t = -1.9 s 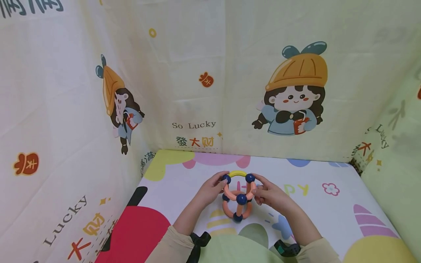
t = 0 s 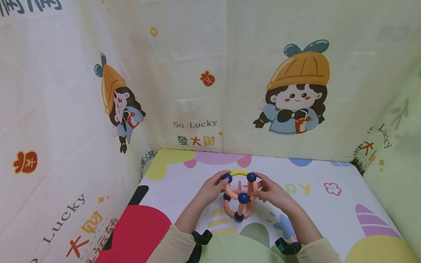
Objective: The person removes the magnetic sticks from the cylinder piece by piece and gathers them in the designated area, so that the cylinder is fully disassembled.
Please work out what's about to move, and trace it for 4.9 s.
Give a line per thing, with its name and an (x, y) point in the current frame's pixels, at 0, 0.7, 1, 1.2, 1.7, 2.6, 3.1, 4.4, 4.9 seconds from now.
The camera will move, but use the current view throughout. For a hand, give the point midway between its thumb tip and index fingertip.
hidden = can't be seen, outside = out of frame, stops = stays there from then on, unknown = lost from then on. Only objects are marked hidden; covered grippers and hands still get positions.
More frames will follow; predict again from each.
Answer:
curved peach magnetic stick: (255, 191) (254, 191) (254, 191) (254, 191) (255, 191) (254, 193) (253, 196) stops
left hand: (230, 176) (218, 182) (224, 206) (233, 213) (244, 222) (238, 218) (235, 215) (235, 208) (235, 206)
right hand: (252, 183) (260, 178) (255, 189) (252, 191) (249, 195) (249, 200) (249, 201) (254, 196) (253, 193)

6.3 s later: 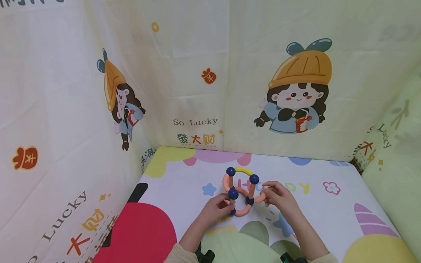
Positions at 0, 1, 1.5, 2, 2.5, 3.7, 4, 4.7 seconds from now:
curved peach magnetic stick: (262, 197) (274, 187) (274, 190) (274, 190) (274, 190) hidden hidden hidden
left hand: (235, 206) (234, 208) (234, 209) (235, 209) (235, 209) (224, 165) (237, 165) (244, 172)
right hand: (265, 189) (279, 186) (279, 189) (279, 189) (279, 187) (253, 177) stops

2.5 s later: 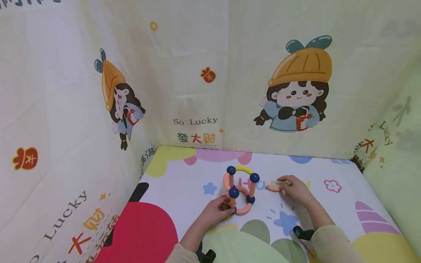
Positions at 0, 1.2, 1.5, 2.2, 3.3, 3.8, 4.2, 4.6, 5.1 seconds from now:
left hand: (235, 207) (224, 164) (238, 164) (245, 171) (244, 170) (245, 170) (238, 161) (218, 171) (225, 195)
right hand: (279, 185) (253, 176) stops

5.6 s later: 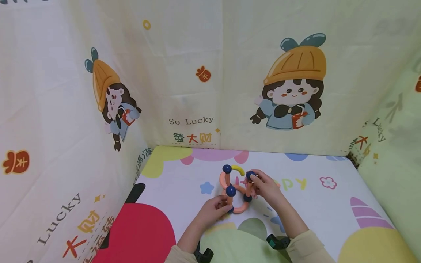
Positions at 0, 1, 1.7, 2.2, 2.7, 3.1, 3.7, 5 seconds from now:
dark blue magnetic ball: (251, 175) (261, 171) (273, 175) (272, 179) (272, 180) (270, 180) hidden (269, 179)
right hand: (249, 176) (260, 171) (272, 176) (271, 180) (271, 180) (272, 179) (257, 182) (248, 190)

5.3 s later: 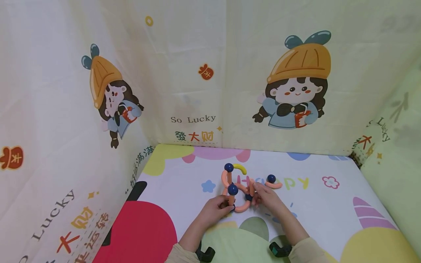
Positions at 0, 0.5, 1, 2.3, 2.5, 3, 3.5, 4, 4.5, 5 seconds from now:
straight peach magnetic stick: (252, 187) (263, 186) (269, 190) (275, 192) stops
right hand: (251, 188) (260, 188) (273, 191) (278, 194) (271, 192) (247, 189) (242, 192) stops

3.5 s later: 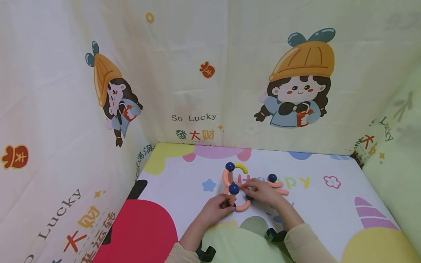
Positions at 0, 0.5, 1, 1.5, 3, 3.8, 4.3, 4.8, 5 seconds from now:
curved yellow magnetic stick: (242, 167) (242, 166) (243, 167) (245, 167) (253, 171) stops
left hand: (235, 207) (235, 206) (235, 207) (234, 205) (233, 201) (232, 201) (232, 201) (230, 199) (222, 187)
right hand: (243, 192) (243, 193) (243, 193) (245, 193) (248, 199) (249, 199) (249, 199) (258, 190) (259, 184)

